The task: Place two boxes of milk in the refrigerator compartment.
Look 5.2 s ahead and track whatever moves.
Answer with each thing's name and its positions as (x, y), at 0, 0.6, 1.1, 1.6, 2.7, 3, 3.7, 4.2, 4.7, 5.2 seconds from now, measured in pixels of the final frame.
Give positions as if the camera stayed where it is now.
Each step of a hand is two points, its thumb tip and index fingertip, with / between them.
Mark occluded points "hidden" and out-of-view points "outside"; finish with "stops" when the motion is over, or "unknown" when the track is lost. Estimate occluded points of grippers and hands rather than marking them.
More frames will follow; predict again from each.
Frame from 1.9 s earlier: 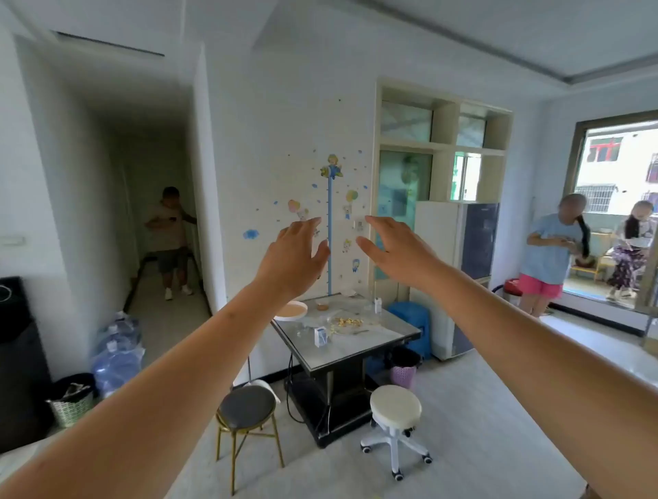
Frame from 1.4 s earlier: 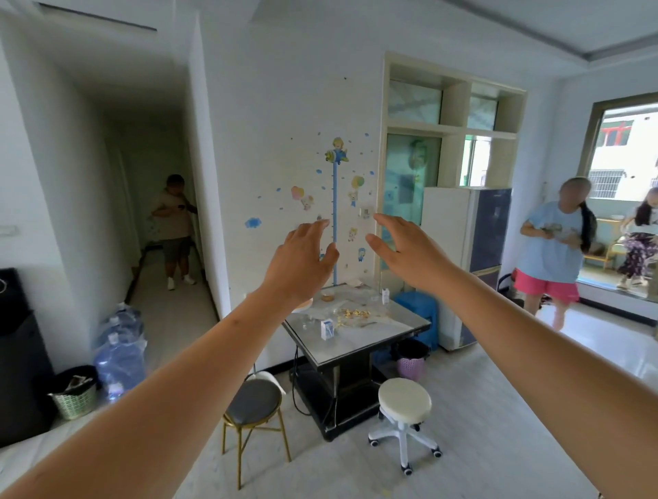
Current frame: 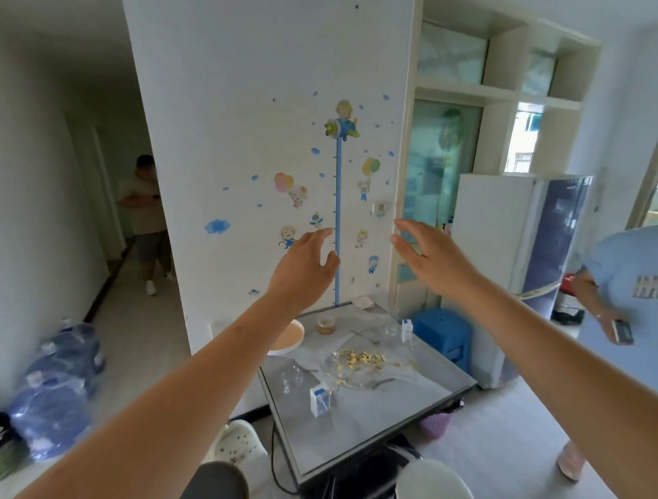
white and blue milk carton: (320, 400) (320, 400) (320, 400) (320, 400) (320, 400) (320, 400) (321, 400) (327, 383) (346, 329) (362, 306)
left hand: (333, 250)/(329, 226) (361, 218)/(358, 204) (349, 211)/(347, 202) (324, 202)/(322, 193) (307, 286)/(301, 280) (311, 347)/(307, 342) (319, 399)/(315, 390) (322, 379)/(320, 376) (351, 328)/(341, 319) (372, 303)/(360, 303)
right hand: (393, 237)/(395, 220) (399, 211)/(399, 203) (378, 207)/(378, 202) (346, 201)/(347, 197) (325, 275)/(321, 270) (325, 340)/(318, 334) (332, 388)/(320, 384) (330, 374)/(329, 371) (349, 322)/(351, 319) (364, 297)/(367, 299)

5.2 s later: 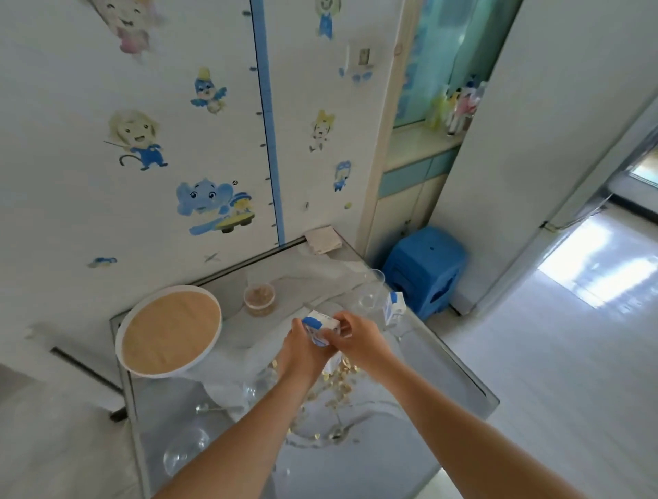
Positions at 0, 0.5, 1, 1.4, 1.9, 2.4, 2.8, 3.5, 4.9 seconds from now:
white and blue milk carton: (320, 329) (323, 311) (324, 316) (350, 320) (387, 300) (378, 393) (448, 446) outside outside
white and blue milk carton: (394, 308) (394, 306) (393, 315) (380, 312) (380, 266) (396, 356) (452, 370) outside (631, 155)
left hand: (341, 338)/(313, 331) (335, 324)/(314, 311) (338, 329)/(318, 314) (359, 338)/(345, 309) (387, 289)/(375, 268) (342, 334)/(379, 335) (394, 374)/(446, 370) outside (641, 126)/(654, 135)
right hand: (323, 329)/(330, 325) (399, 316)/(404, 292) (392, 318)/(397, 301) (377, 307)/(385, 294) (376, 263)/(381, 263) (387, 316)/(385, 348) (464, 365)/(452, 383) outside (644, 159)/(630, 140)

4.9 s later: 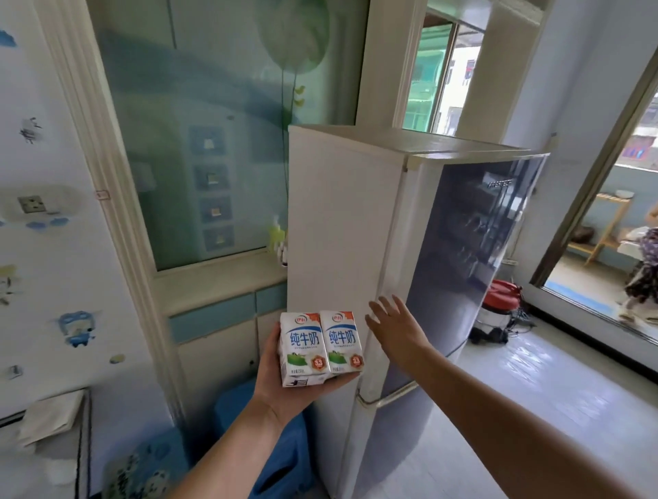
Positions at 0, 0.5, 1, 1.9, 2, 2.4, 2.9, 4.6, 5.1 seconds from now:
white and blue milk carton: (303, 349) (330, 329) (328, 331) (424, 308) (427, 297) (410, 272) (392, 255) (371, 248) (371, 248)
white and blue milk carton: (342, 342) (366, 317) (363, 320) (456, 301) (453, 292) (432, 268) (408, 252) (386, 244) (386, 244)
upper refrigerator door: (463, 268) (457, 264) (465, 278) (547, 292) stops
left hand: (294, 318)/(337, 324) (323, 300)/(361, 304) (324, 302)/(359, 304) (411, 278)/(437, 294) (420, 269)/(445, 284) (418, 254)/(412, 255) (401, 249)/(390, 244) (391, 268)/(383, 252) unknown
right hand: (384, 338)/(368, 309) (387, 308)/(377, 294) (421, 327)/(410, 322) (453, 298)/(450, 298) (454, 290)/(450, 291) (433, 269)/(430, 266) (405, 256)/(404, 247) (397, 250)/(397, 247) unknown

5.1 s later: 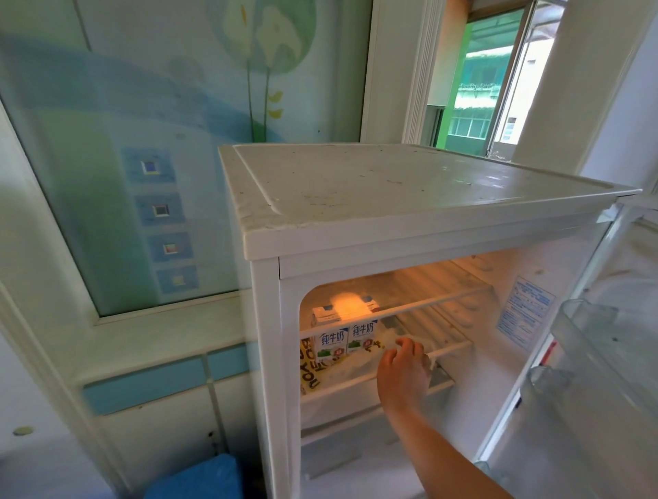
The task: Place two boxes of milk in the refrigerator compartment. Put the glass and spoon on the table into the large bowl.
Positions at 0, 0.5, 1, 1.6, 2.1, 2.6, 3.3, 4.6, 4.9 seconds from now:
upper refrigerator door: (601, 376) (601, 376) (601, 376) (601, 376) (488, 439) (478, 395) (429, 428) hidden hidden

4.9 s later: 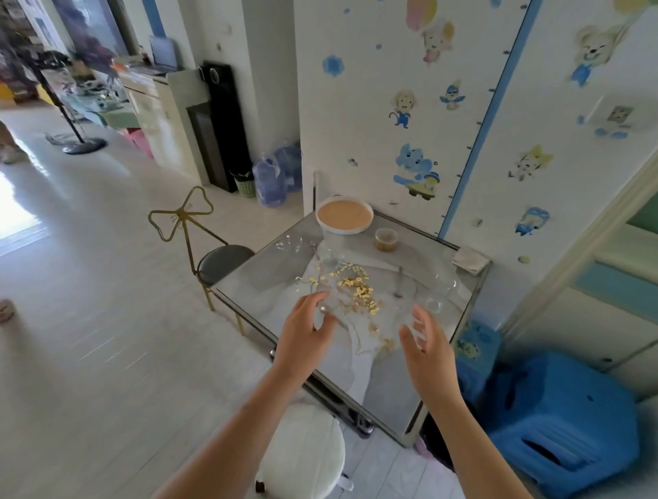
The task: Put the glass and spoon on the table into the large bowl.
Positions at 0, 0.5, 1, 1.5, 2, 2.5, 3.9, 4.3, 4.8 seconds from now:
small clear glass cup: (289, 244) (289, 244) (289, 244) (289, 244) (289, 244) (289, 244) (292, 241) (293, 246) (328, 213)
small metal spoon: hidden hidden (314, 248) (314, 248) (314, 248) (314, 247) (298, 247) (298, 246) (332, 214)
left hand: (331, 312)/(330, 291) (288, 258)/(288, 242) (230, 222)/(237, 209) (236, 206)/(244, 195) (277, 207)/(281, 199) (291, 235)/(296, 231) (282, 232)/(281, 235) (289, 234)/(291, 237) (323, 204)/(326, 208)
right hand: (402, 324)/(412, 305) (341, 274)/(349, 265) (262, 246)/(273, 244) (262, 232)/(275, 232) (304, 233)/(312, 234) (317, 251)/(319, 251) (298, 244)/(303, 245) (292, 243)/(297, 245) (326, 209)/(329, 212)

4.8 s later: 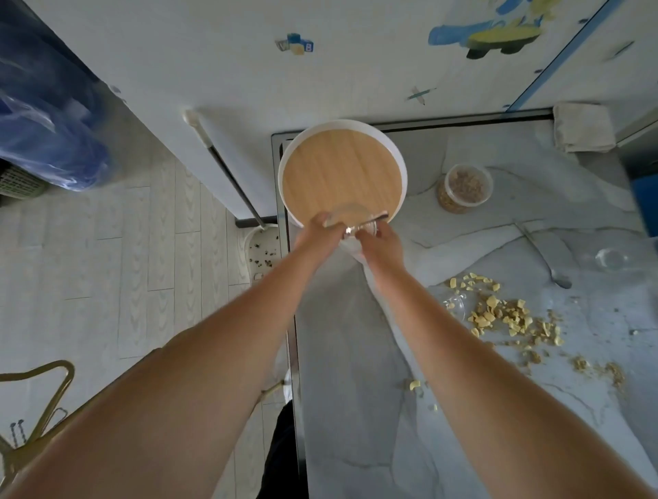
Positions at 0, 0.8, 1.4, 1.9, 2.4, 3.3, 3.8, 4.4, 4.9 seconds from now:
small clear glass cup: (455, 307) (455, 307) (455, 307) (455, 307) (455, 307) (455, 307) (437, 305) (400, 189) (380, 199)
small metal spoon: hidden hidden hidden (529, 417) (557, 403) (472, 325) (460, 309) (423, 185) (396, 191)
left hand: (348, 229)/(333, 216) (345, 205)/(331, 194) (422, 282)/(415, 259) (441, 357)/(440, 335) (436, 352)/(439, 329) (403, 324)/(401, 310) (418, 319)/(404, 299) (363, 223)/(349, 196) (354, 236)/(328, 199)
right hand: (359, 233)/(359, 226) (358, 231)/(367, 230) (497, 370)/(503, 349) (507, 411)/(519, 408) (525, 397)/(523, 404) (469, 320)/(463, 329) (449, 320)/(449, 317) (416, 200)/(414, 202) (401, 201)/(397, 208)

